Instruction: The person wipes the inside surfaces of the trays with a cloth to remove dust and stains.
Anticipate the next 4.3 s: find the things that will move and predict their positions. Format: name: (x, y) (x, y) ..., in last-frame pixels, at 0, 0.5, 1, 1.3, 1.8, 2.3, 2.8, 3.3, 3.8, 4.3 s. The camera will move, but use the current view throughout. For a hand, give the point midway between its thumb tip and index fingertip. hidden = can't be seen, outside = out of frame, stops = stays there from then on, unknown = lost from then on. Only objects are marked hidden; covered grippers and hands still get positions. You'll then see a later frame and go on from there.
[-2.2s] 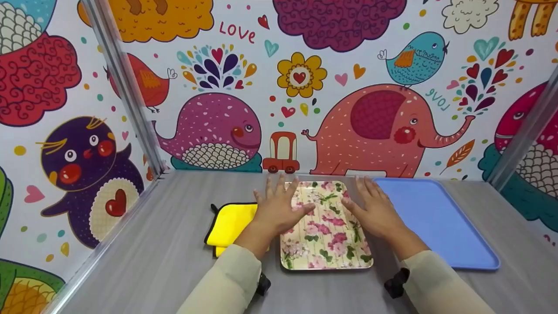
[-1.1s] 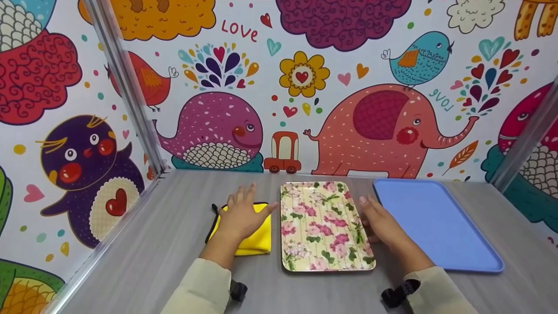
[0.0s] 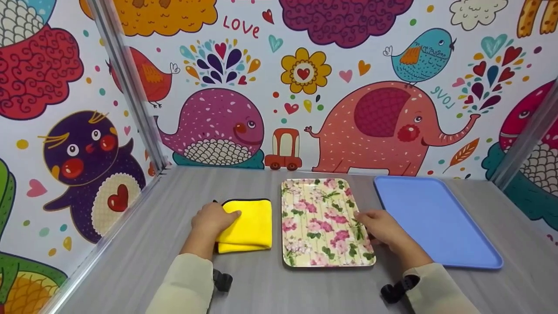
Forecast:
yellow cloth with black trim: (243, 225) (244, 226) (245, 225) (244, 224) (244, 220) (249, 218) (249, 216) (249, 208) (257, 198) (282, 191)
floral patterned tray: (326, 222) (326, 222) (326, 222) (326, 221) (327, 220) (324, 219) (323, 218) (321, 211) (317, 204) (317, 202)
left hand: (229, 217) (228, 221) (229, 220) (229, 218) (229, 212) (238, 209) (239, 208) (241, 199) (262, 190) (287, 212)
right hand: (354, 221) (355, 230) (356, 230) (357, 230) (357, 227) (354, 224) (353, 219) (355, 215) (355, 210) (354, 210)

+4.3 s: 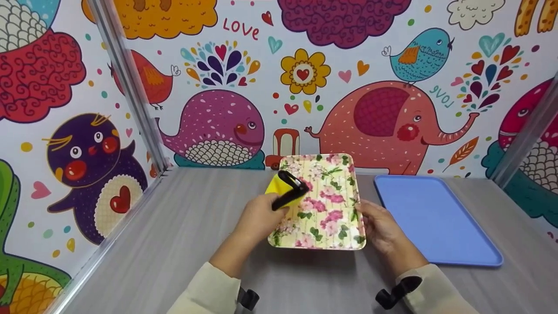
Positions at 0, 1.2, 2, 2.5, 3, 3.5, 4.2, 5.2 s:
yellow cloth with black trim: (283, 191) (287, 197) (302, 196) (314, 198) (319, 199) (311, 195) (304, 187) (288, 170)
left hand: (288, 211) (297, 217) (315, 215) (328, 222) (331, 228) (319, 218) (311, 205) (292, 186)

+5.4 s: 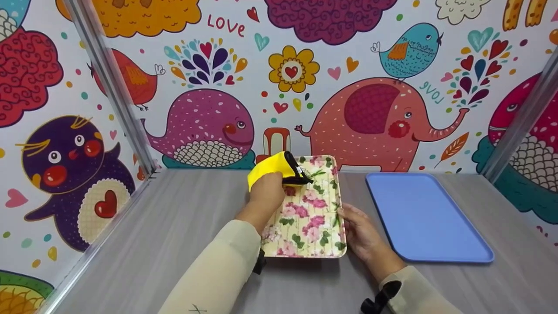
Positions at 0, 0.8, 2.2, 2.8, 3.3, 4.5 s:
yellow cloth with black trim: (278, 172) (283, 171) (305, 173) (308, 180) (301, 181) (287, 181)
left hand: (282, 188) (294, 189) (313, 190) (313, 199) (303, 199) (288, 198)

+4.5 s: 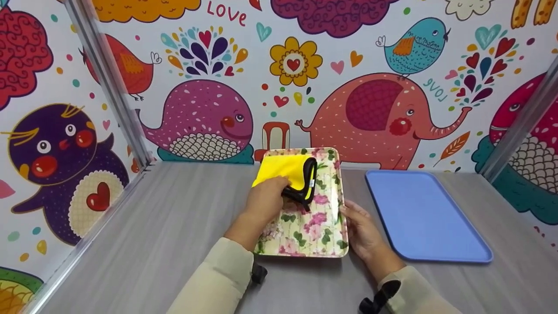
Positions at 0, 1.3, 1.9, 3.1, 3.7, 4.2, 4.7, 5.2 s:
yellow cloth with black trim: (287, 177) (299, 181) (307, 185) (298, 188) (292, 186) (293, 185) (297, 187) (301, 187)
left hand: (287, 194) (305, 200) (313, 205) (301, 203) (296, 203) (293, 200) (299, 203) (305, 206)

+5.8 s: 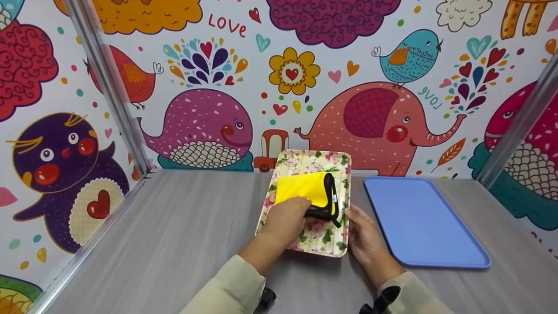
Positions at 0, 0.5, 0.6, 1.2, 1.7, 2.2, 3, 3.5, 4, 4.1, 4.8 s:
yellow cloth with black trim: (306, 195) (311, 199) (312, 200) (314, 202) (315, 203) (313, 204) (306, 204) (302, 203) stops
left hand: (310, 216) (314, 218) (315, 219) (318, 222) (321, 226) (318, 230) (302, 224) stops

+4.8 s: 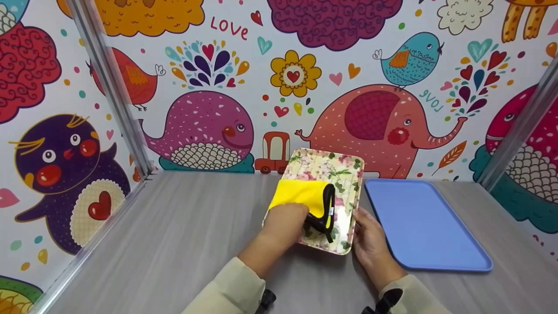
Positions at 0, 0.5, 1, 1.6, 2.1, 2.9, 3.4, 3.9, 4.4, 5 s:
yellow cloth with black trim: (302, 204) (306, 206) (313, 209) (319, 214) (320, 217) (311, 217) (303, 214) (298, 211) (296, 213) (303, 219)
left hand: (302, 228) (307, 230) (313, 232) (320, 237) (321, 240) (307, 238) (298, 233) (297, 233) (296, 233) (305, 239)

